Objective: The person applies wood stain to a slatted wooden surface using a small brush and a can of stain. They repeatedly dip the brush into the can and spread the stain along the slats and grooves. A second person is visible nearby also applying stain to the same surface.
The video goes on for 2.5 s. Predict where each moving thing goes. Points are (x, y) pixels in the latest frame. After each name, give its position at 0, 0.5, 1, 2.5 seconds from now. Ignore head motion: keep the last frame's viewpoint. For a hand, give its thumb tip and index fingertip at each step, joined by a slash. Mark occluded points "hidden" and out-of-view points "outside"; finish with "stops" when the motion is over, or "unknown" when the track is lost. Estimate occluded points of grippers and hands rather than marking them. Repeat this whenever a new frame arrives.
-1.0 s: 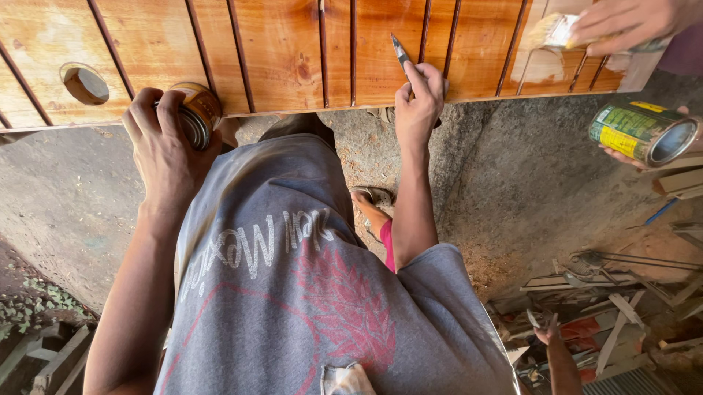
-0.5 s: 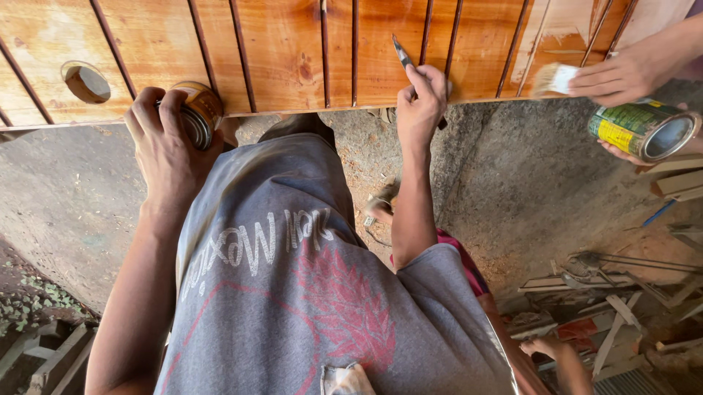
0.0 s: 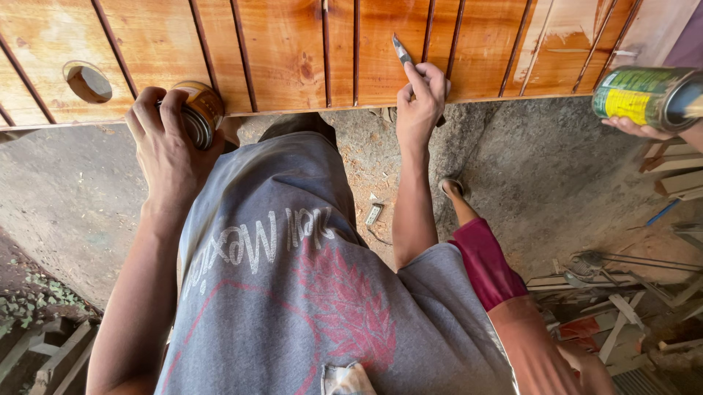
small orange-labeled tin can: (198, 112) (196, 112) (196, 112) (45, 124)
small knife-like metal blade tool: (405, 57) (404, 55) (399, 59) (233, 96)
left hand: (220, 136)/(180, 95) (217, 136)/(178, 95) (219, 135)/(179, 95) (95, 150)/(5, 98)
right hand: (411, 85)/(410, 62) (411, 83)/(412, 60) (407, 82)/(407, 60) (241, 111)/(238, 93)

